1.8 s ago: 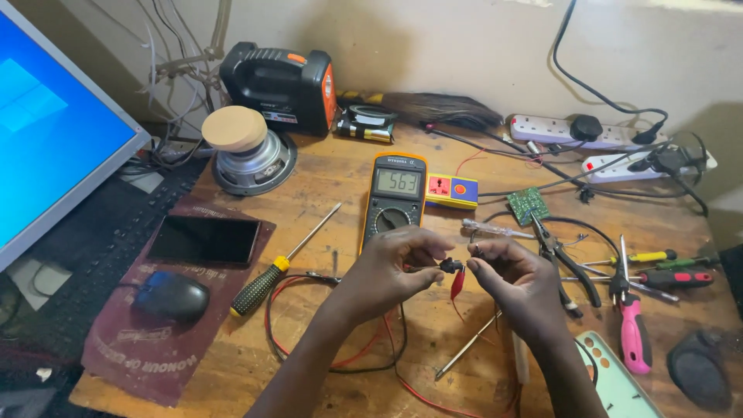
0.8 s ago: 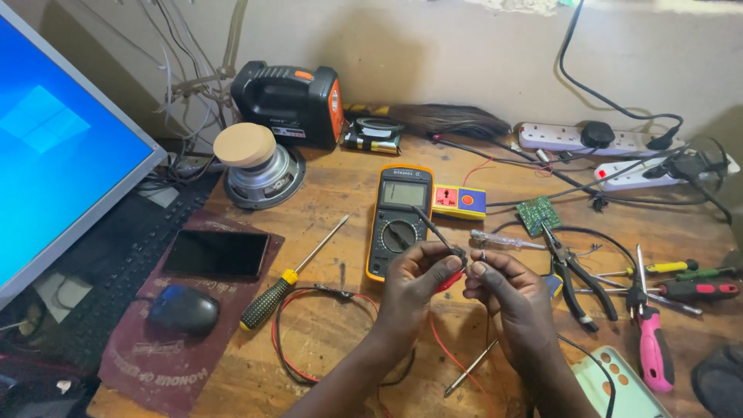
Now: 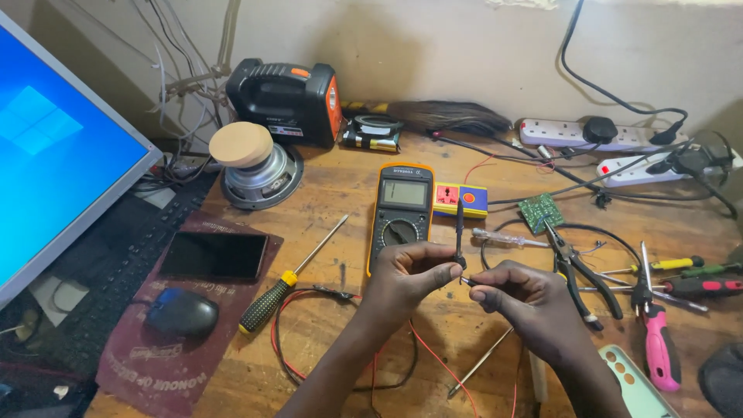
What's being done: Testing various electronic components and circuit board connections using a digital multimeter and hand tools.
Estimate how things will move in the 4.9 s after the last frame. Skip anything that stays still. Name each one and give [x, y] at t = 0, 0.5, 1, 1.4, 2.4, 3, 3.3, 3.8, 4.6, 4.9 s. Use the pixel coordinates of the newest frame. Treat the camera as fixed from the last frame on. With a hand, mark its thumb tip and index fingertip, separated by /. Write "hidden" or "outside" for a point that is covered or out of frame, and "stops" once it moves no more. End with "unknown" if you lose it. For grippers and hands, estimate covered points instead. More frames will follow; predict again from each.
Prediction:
black component with long thin shaft: [460, 236] [463, 241] [459, 238] [452, 239] [446, 234] [446, 236] [447, 236] [468, 264] stops
left hand: [461, 271]/[458, 252] [461, 272]/[460, 255] [459, 271]/[458, 257] [458, 274]/[455, 263] [453, 271]/[452, 261] [453, 272]/[451, 263] [452, 272]/[450, 262] [464, 297]/[462, 281] stops
right hand: [475, 293]/[474, 286] [472, 293]/[471, 281] [472, 292]/[468, 282] [473, 291]/[469, 278] [475, 286]/[473, 268] [473, 287]/[473, 268] [478, 287]/[498, 255] [488, 277]/[513, 259] [491, 278]/[502, 253] [498, 276]/[496, 253]

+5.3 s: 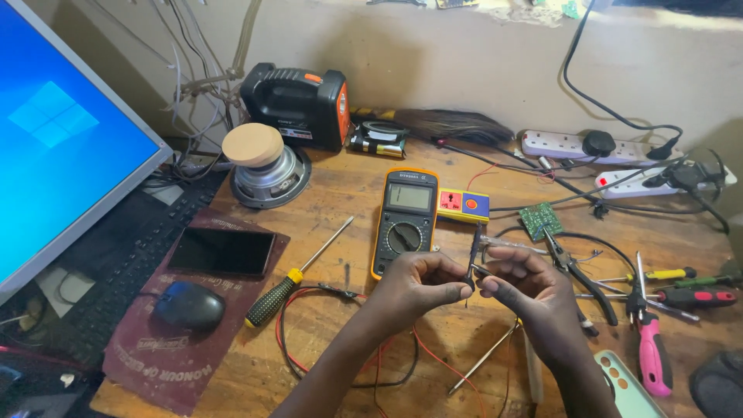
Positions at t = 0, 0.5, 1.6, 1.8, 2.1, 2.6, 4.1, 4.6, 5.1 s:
black component with long thin shaft: [474, 259] [481, 267] [482, 276] [481, 275] [482, 276] [484, 274] [446, 238] [438, 245] [425, 219]
red alligator clip test lead: hidden hidden hidden hidden hidden hidden [439, 282] [450, 283] [448, 308]
black alligator clip test lead: [484, 273] [498, 270] [519, 263] [517, 262] [519, 264] [517, 262] hidden hidden [480, 268]
left hand: [471, 293]/[470, 279] [475, 301]/[471, 288] [469, 305]/[463, 295] [468, 305]/[463, 295] [466, 304]/[464, 296] [466, 301]/[464, 292] [454, 265]/[452, 255] [456, 260]/[452, 257] [437, 247]/[437, 238]
right hand: [487, 282]/[491, 257] [505, 280]/[526, 262] [519, 274]/[547, 256] [517, 274]/[543, 254] [524, 276]/[537, 250] [518, 271]/[522, 250] [475, 280]/[465, 266] [460, 281]/[448, 278] [445, 297]/[446, 302]

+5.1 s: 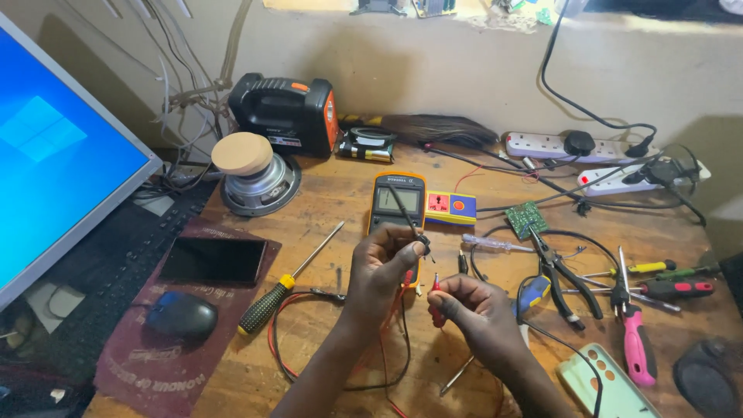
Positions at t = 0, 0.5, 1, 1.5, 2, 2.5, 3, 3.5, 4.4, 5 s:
black component with long thin shaft: [410, 221] [469, 251] [471, 254] [457, 240] [465, 248] [469, 253] [464, 255] [462, 251] [462, 254] [452, 245]
red alligator clip test lead: [437, 307] [446, 312] [445, 309] [436, 290] [439, 299] [432, 298] hidden hidden hidden hidden
black alligator clip test lead: [462, 262] [462, 262] [462, 262] [468, 265] [496, 247] [491, 257] [486, 258] [479, 255] [499, 246] [493, 253]
left hand: [422, 247]/[423, 238] [442, 267]/[453, 263] [443, 271]/[454, 264] [435, 262]/[444, 254] [443, 270]/[449, 260] [444, 275]/[451, 268] [439, 280]/[447, 269] [438, 278]/[444, 267] [438, 277]/[443, 267] [434, 271]/[436, 255]
right hand: [433, 296]/[435, 301] [437, 304]/[442, 311] [441, 304]/[442, 309] [454, 277]/[471, 275] [492, 260]/[496, 239] [488, 268]/[482, 256] [486, 270]/[479, 261] [485, 262]/[478, 258] [500, 256]/[495, 248] [486, 260]/[487, 251]

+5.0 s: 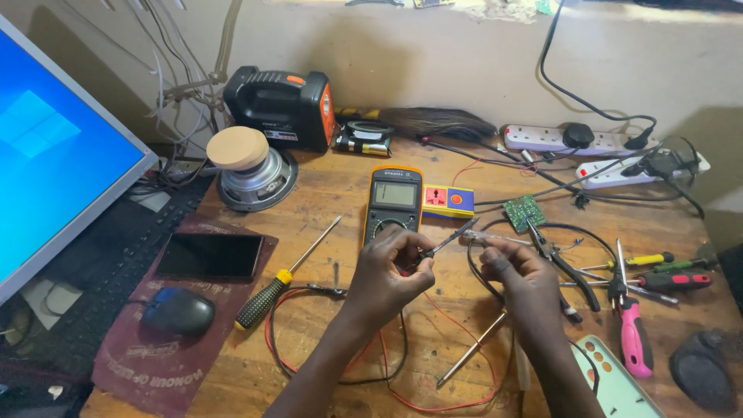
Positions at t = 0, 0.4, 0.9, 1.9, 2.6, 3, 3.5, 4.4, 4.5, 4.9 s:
black component with long thin shaft: [448, 239] [461, 255] [469, 260] [475, 272] [471, 266] [466, 262] stops
red alligator clip test lead: hidden [412, 278] [413, 277] [456, 284] [447, 278] [413, 270] stops
black alligator clip test lead: [488, 247] [464, 247] stops
left hand: [430, 265]/[432, 250] [434, 274]/[439, 256] [433, 272]/[446, 261] [449, 273]/[465, 267] [439, 269]/[457, 261] [432, 263]/[445, 254] [430, 263]/[441, 255] stops
right hand: [482, 255]/[483, 245] [507, 247]/[493, 241] [511, 254]/[496, 263] [512, 270]/[504, 281] [516, 268]/[498, 270] [505, 268]/[497, 271] [498, 269]/[494, 279] [499, 267]/[489, 267] stops

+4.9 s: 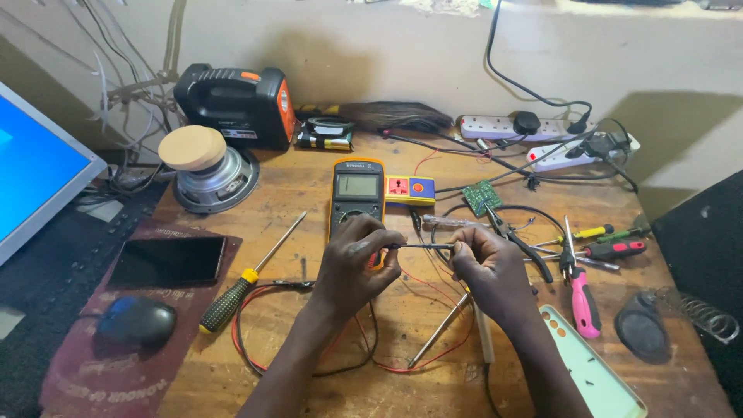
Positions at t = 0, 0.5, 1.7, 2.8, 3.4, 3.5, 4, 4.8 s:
black component with long thin shaft: [424, 246] [422, 242] [430, 252] [432, 250] [436, 257] stops
red alligator clip test lead: [376, 258] [371, 259] [407, 267] [393, 262] [412, 259] [415, 259] [431, 257] hidden
left hand: [391, 251]/[401, 244] [390, 248]/[400, 241] [402, 255]/[416, 246] [414, 268]/[411, 250] [417, 273]/[421, 263] [417, 272]/[423, 262] [417, 269]/[426, 256] [415, 271]/[419, 260]
right hand: [459, 248]/[448, 250] [458, 242]/[445, 244] [458, 254]/[448, 244] [468, 243]/[455, 232] [460, 252]/[458, 240] [456, 258]/[455, 246] [452, 268]/[452, 259] [475, 255]/[467, 245]

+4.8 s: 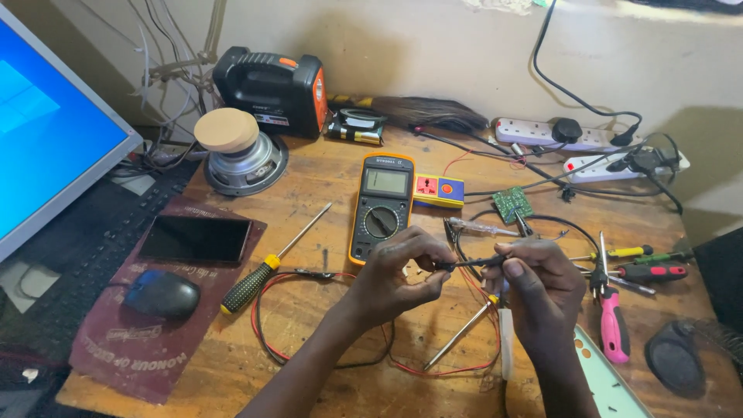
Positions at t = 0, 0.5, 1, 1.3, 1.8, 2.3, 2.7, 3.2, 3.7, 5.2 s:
left hand: [446, 273]/[451, 262] [449, 281]/[458, 272] [448, 280]/[456, 271] [456, 285]/[458, 277] [456, 284]/[460, 275] [451, 278]/[458, 268] [449, 276]/[458, 265] stops
right hand: [511, 264]/[502, 252] [510, 254]/[513, 253] [513, 245]/[506, 234] [512, 246]/[502, 242] [512, 244]/[493, 235] [518, 245]/[497, 238] [517, 246]/[495, 241] [515, 246]/[495, 238] [518, 239]/[500, 231] [537, 231]/[513, 225]

